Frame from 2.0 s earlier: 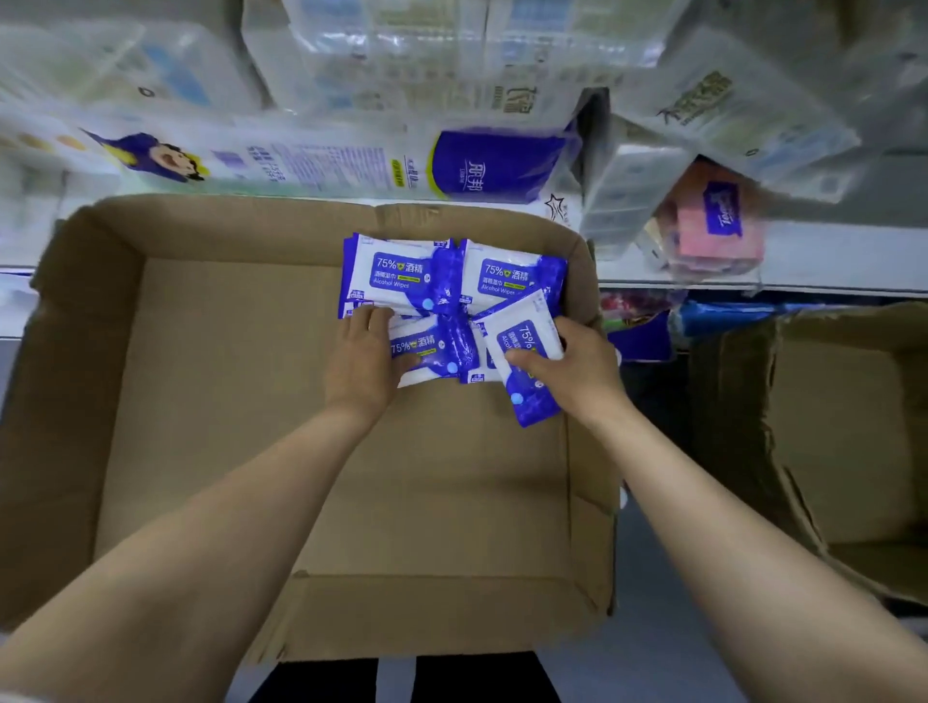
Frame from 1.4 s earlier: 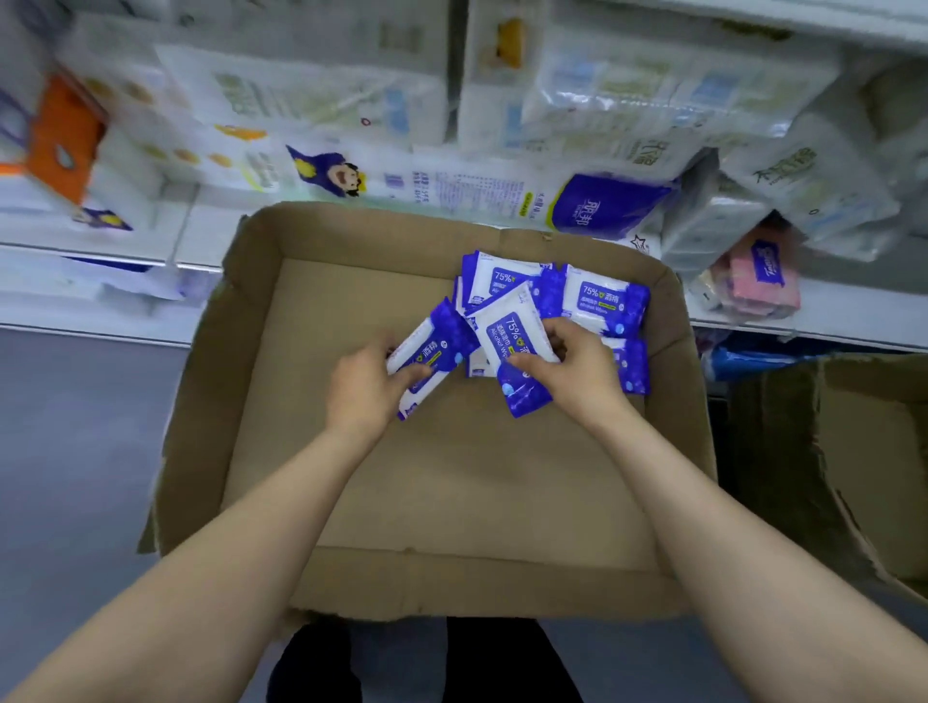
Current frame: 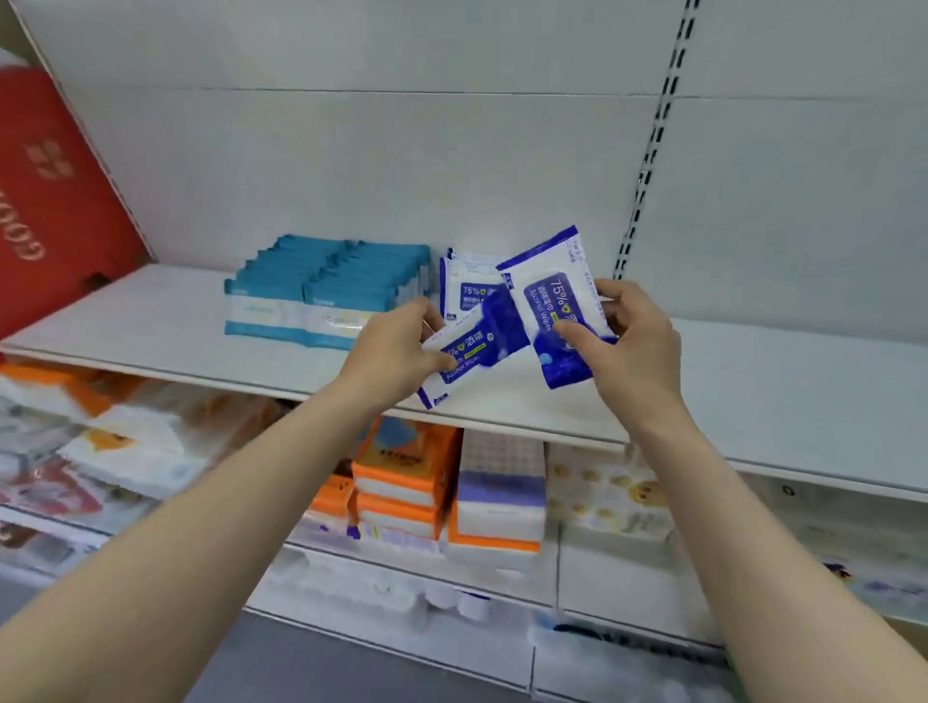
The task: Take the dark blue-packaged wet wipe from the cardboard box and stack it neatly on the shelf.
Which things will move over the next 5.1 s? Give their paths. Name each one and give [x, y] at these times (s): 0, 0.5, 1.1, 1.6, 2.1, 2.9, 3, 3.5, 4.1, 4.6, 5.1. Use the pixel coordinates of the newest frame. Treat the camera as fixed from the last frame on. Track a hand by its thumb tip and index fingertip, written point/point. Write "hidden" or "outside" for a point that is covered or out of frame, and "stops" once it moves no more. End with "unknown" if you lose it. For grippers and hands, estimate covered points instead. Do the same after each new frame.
dark blue wet wipe pack: [473, 345] [478, 310] [443, 297] hidden hidden hidden hidden hidden hidden hidden hidden
dark blue wet wipe pack: [555, 306] [553, 301] [486, 311] [474, 308] [471, 307] [482, 300] stops
left hand: [456, 363]/[440, 333] [461, 303]/[462, 282] [446, 262]/[437, 248] [416, 284]/[409, 259] [412, 289]/[405, 259] [798, 587]/[766, 457] outside outside outside outside outside
right hand: [560, 323]/[582, 291] [554, 309]/[576, 282] [489, 313]/[492, 295] [478, 325]/[474, 265] [473, 318]/[479, 258] outside outside unknown

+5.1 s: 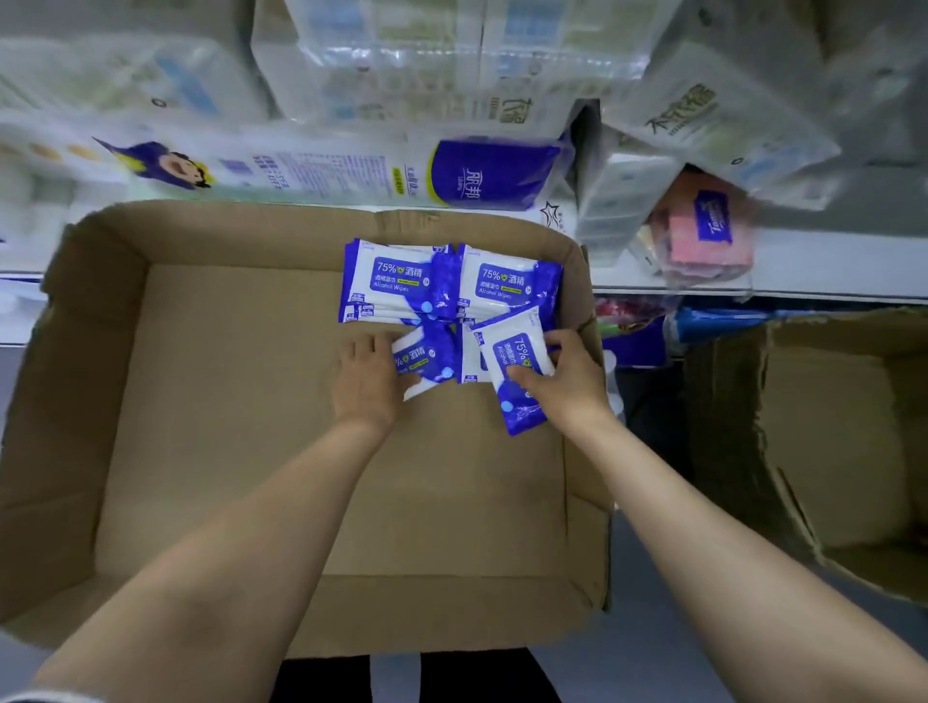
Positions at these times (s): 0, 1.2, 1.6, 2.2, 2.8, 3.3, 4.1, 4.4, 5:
dark blue wet wipe pack: [420, 357] outside outside outside outside hidden hidden hidden hidden
dark blue wet wipe pack: [516, 367] outside hidden hidden outside outside outside hidden hidden
left hand: [416, 377]/[389, 346] outside outside outside outside outside unknown
right hand: [510, 365]/[538, 343] outside unknown

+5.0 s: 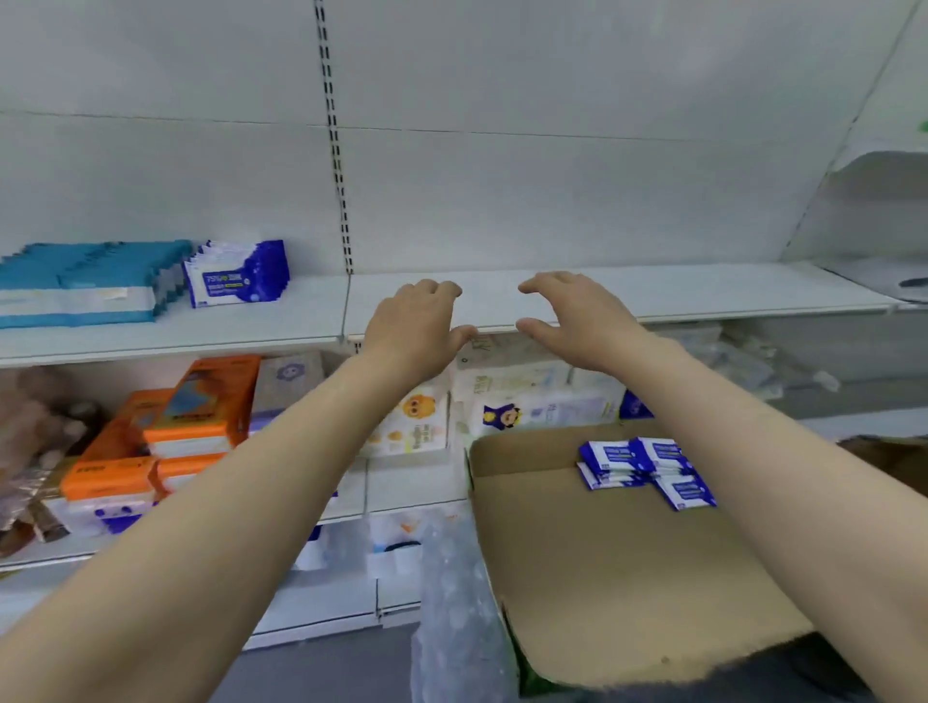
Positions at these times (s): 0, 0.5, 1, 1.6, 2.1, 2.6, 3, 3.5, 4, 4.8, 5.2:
dark blue wet wipe pack: [612, 457] [612, 457] [623, 448] [615, 461] [560, 437] [331, 411] [244, 351] [259, 263] [308, 246] [319, 257] [292, 241]
dark blue wet wipe pack: [660, 454] [660, 454] [663, 450] [676, 440] [615, 427] [406, 395] [321, 320] [314, 243] [352, 221] [356, 237] [322, 264]
left hand: [474, 321]/[455, 284] [629, 394]/[615, 373] [632, 440]/[617, 429] [621, 462]/[600, 444] [569, 444]/[558, 447] [331, 417]/[317, 425] [240, 357]/[214, 342] [255, 263]/[247, 248] [298, 245]/[296, 230] [312, 252]/[312, 232] [279, 230]/[268, 240]
right hand: [520, 318]/[522, 284] [672, 395]/[670, 383] [669, 454]/[663, 436] [674, 435]/[681, 435] [613, 425]/[619, 423] [408, 392]/[412, 375] [321, 317]/[331, 294] [314, 243]/[324, 227] [355, 223]/[365, 211] [354, 239]/[367, 224] [323, 261]/[322, 250]

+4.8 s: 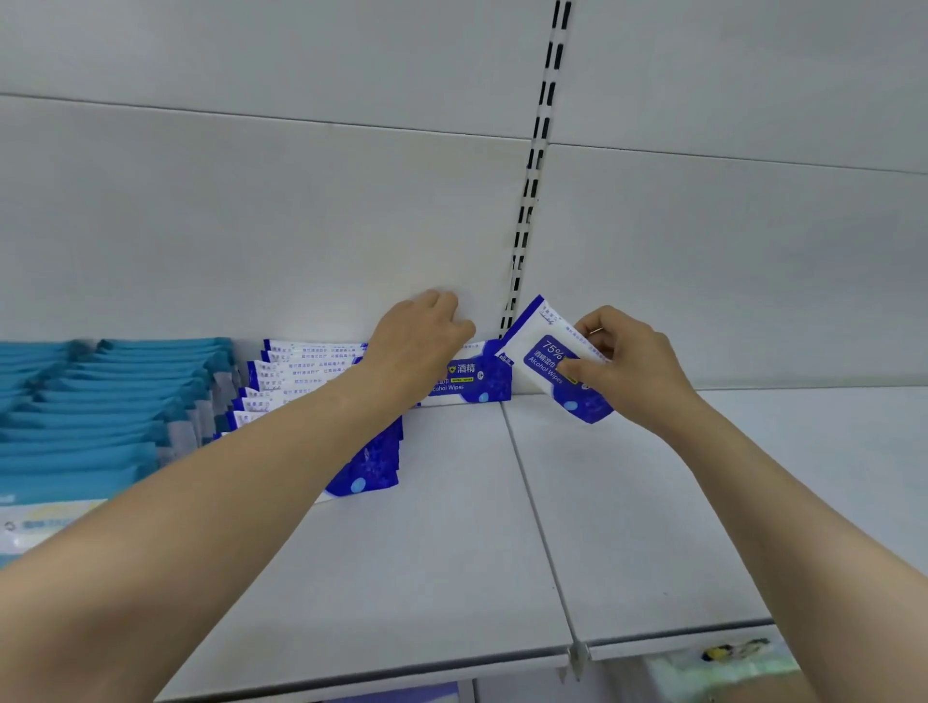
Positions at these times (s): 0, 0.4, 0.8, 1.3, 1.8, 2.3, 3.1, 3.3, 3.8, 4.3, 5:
dark blue wet wipe pack: [464, 374] [432, 359] hidden hidden hidden hidden hidden hidden hidden hidden hidden
dark blue wet wipe pack: [555, 359] [472, 392] [452, 380] [454, 378] [478, 400] stops
left hand: [452, 364]/[455, 327] [419, 346]/[381, 346] [412, 382]/[374, 340] [415, 383]/[370, 342] [516, 537]/[448, 451] outside outside outside outside outside outside
right hand: [554, 363]/[577, 334] [478, 390]/[474, 367] [449, 394]/[444, 336] [450, 385]/[458, 341] [646, 490]/[634, 405] outside outside outside outside outside outside

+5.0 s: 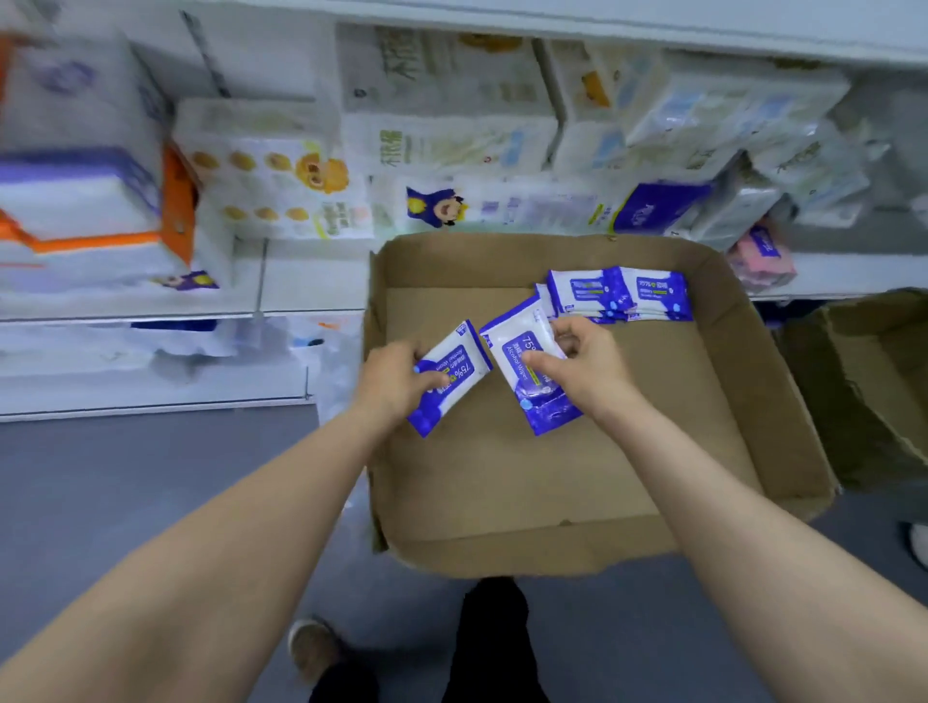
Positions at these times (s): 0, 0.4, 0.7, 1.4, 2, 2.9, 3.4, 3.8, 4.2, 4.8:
dark blue wet wipe pack: [447, 377] [139, 220] outside outside outside outside outside outside stops
dark blue wet wipe pack: [532, 365] [229, 195] outside outside outside hidden hidden hidden hidden hidden
left hand: [447, 377]/[424, 373] [90, 225]/[36, 215] outside outside outside outside outside outside outside [589, 97]/[565, 41]
right hand: [524, 359]/[541, 344] [190, 184]/[214, 150] outside outside outside outside outside outside outside [686, 82]/[721, 18]

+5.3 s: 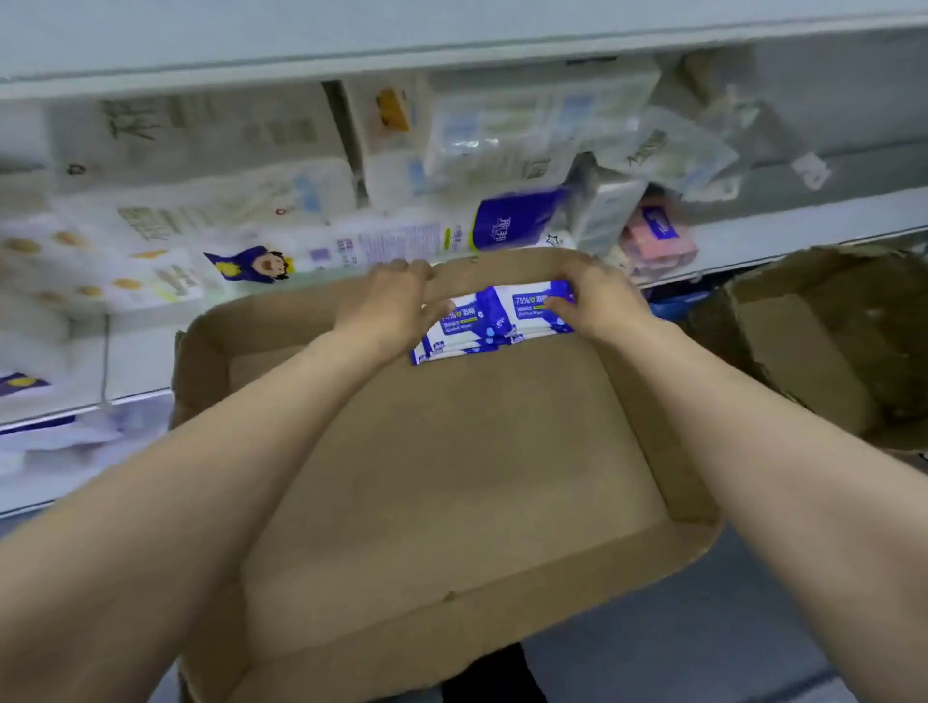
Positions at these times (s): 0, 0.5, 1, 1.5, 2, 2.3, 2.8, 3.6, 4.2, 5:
dark blue wet wipe pack: [464, 319] [467, 316] [460, 325] [379, 349] outside outside outside outside outside outside
dark blue wet wipe pack: [534, 307] [532, 306] [552, 322] [480, 339] outside outside outside outside hidden hidden
left hand: [450, 301]/[428, 273] [466, 318]/[440, 301] [464, 337]/[432, 320] [378, 373]/[366, 373] outside outside outside outside outside outside
right hand: [553, 301]/[561, 284] [544, 323]/[547, 281] [551, 321]/[565, 313] [476, 342]/[498, 325] outside outside outside outside outside outside

